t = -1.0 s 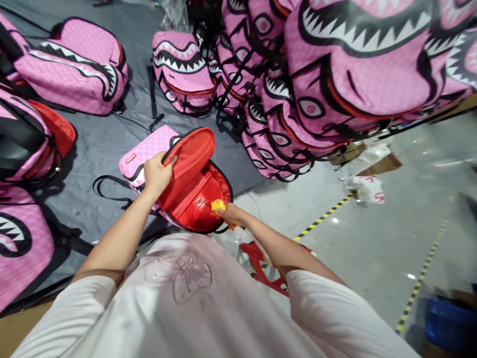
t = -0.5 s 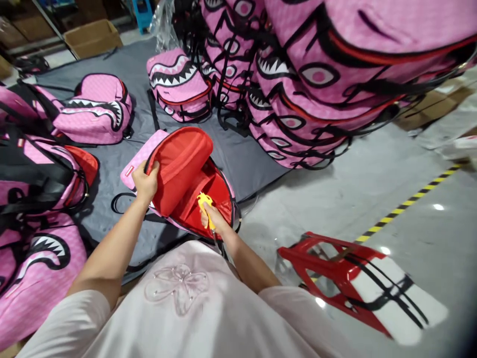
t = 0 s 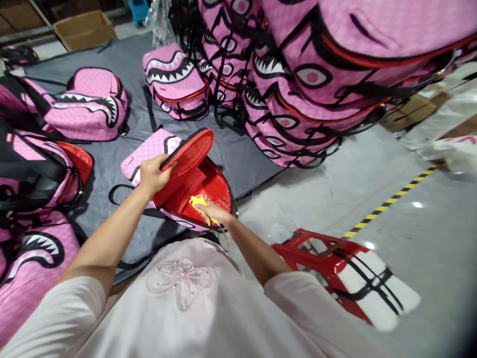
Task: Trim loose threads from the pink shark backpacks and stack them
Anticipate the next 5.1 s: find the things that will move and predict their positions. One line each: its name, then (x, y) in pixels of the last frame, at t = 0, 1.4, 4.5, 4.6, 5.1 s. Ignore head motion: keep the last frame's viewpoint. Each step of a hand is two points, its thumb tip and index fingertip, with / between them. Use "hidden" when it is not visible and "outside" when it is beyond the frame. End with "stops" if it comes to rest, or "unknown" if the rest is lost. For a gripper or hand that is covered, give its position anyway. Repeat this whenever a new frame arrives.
orange air blow gun: (200, 204) (264, 195) hidden hidden (226, 163)
pink shark backpack: (179, 181) (177, 183) (172, 57) stops
pink shark backpack: (88, 105) (88, 105) (135, 133) (146, 146) (170, 196)
left hand: (172, 162)/(172, 162) (155, 202)/(142, 198) (142, 169)/(145, 160) (150, 185)/(150, 176) (125, 198)/(124, 200)
right hand: (193, 201)/(201, 207) (254, 199)/(255, 198) unknown

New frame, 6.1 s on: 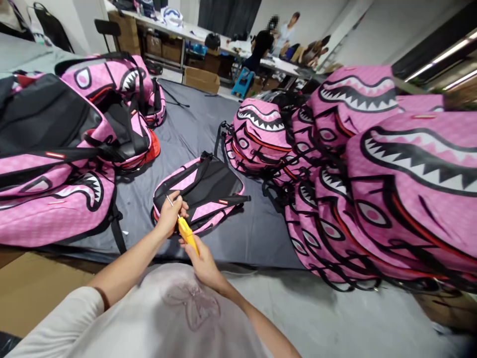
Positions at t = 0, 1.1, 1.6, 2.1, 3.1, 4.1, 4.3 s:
orange air blow gun: (186, 233) (220, 182) (254, 187) (271, 224) (217, 256) (223, 246) (225, 252)
pink shark backpack: (200, 195) (203, 198) (202, 197) (202, 195) (206, 199) (212, 196) (215, 195)
left hand: (186, 196)/(184, 192) (165, 197)/(172, 199) (197, 214)/(196, 204) (204, 214)/(208, 213) (174, 195)/(177, 195) (180, 190)/(189, 196) (180, 191)/(192, 199)
right hand: (182, 244)/(180, 238) (216, 191)/(220, 199) (246, 197)/(251, 207) (266, 228)/(269, 244) (215, 263)/(222, 266) (221, 254)/(226, 258) (224, 262)/(227, 266)

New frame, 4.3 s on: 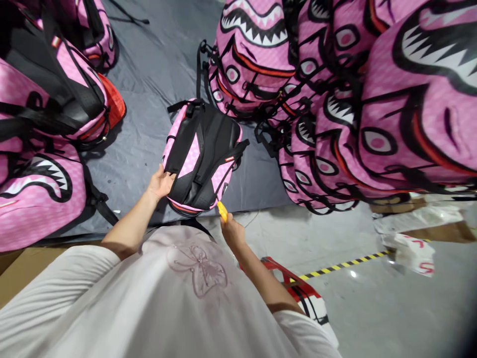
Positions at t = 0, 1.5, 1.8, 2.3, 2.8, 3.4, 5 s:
orange air blow gun: (222, 211) (210, 234) (217, 239) (216, 238) (220, 235) (258, 229) (226, 225)
pink shark backpack: (203, 157) (201, 158) (202, 155) (202, 156) (206, 158) (218, 139) (211, 181)
left hand: (161, 161)/(178, 167) (186, 208)/(197, 188) (185, 203)/(198, 188) (188, 203)/(200, 188) (194, 202)/(202, 186) (221, 188)/(217, 183) (218, 169)/(214, 170)
right hand: (222, 219)/(226, 222) (211, 242)/(214, 244) (216, 251)/(218, 253) (215, 249)/(218, 251) (220, 242)/(222, 243) (258, 239)/(250, 236) (224, 223)/(229, 221)

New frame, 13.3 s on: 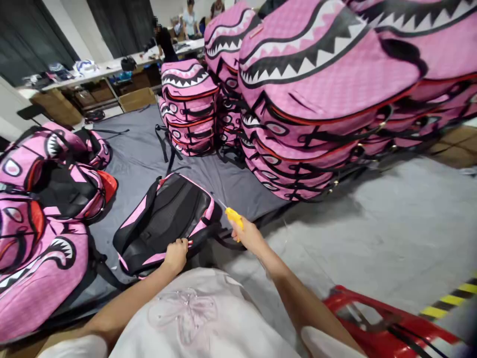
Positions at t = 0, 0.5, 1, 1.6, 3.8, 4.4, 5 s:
orange air blow gun: (235, 218) (223, 200) (205, 200) (189, 203) (220, 254) (214, 241) (220, 245)
pink shark backpack: (168, 225) (175, 227) (182, 226) (189, 215) (189, 206) (188, 203) (190, 202)
left hand: (181, 247)/(183, 245) (194, 243)/(190, 232) (152, 228)/(152, 226) (168, 221)/(169, 219) (164, 225)/(167, 222) (169, 219)/(174, 219) (160, 216)/(175, 217)
right hand: (229, 219)/(230, 220) (220, 201)/(224, 206) (203, 200)/(207, 205) (184, 207)/(193, 212) (219, 262)/(229, 261) (212, 244)/(220, 238) (216, 249)/(224, 243)

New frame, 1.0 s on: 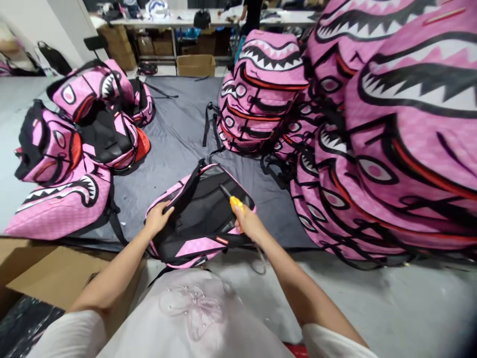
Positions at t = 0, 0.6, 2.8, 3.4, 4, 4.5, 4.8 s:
orange air blow gun: (236, 205) (220, 201) (225, 261) (225, 245) (228, 252) (231, 265) (235, 279)
pink shark backpack: (200, 217) (211, 211) (214, 201) (215, 198) stops
left hand: (172, 206)/(172, 203) (188, 206)/(189, 203) (183, 207)/(186, 205) (190, 204)/(194, 206) (183, 198)/(196, 205) (184, 197)/(201, 208) (187, 198)/(202, 205)
right hand: (235, 205)/(235, 210) (214, 203)/(219, 211) (222, 268)/(232, 271) (222, 248)/(231, 246) (224, 254)/(233, 252) (225, 267)/(232, 273) (230, 285)/(234, 290)

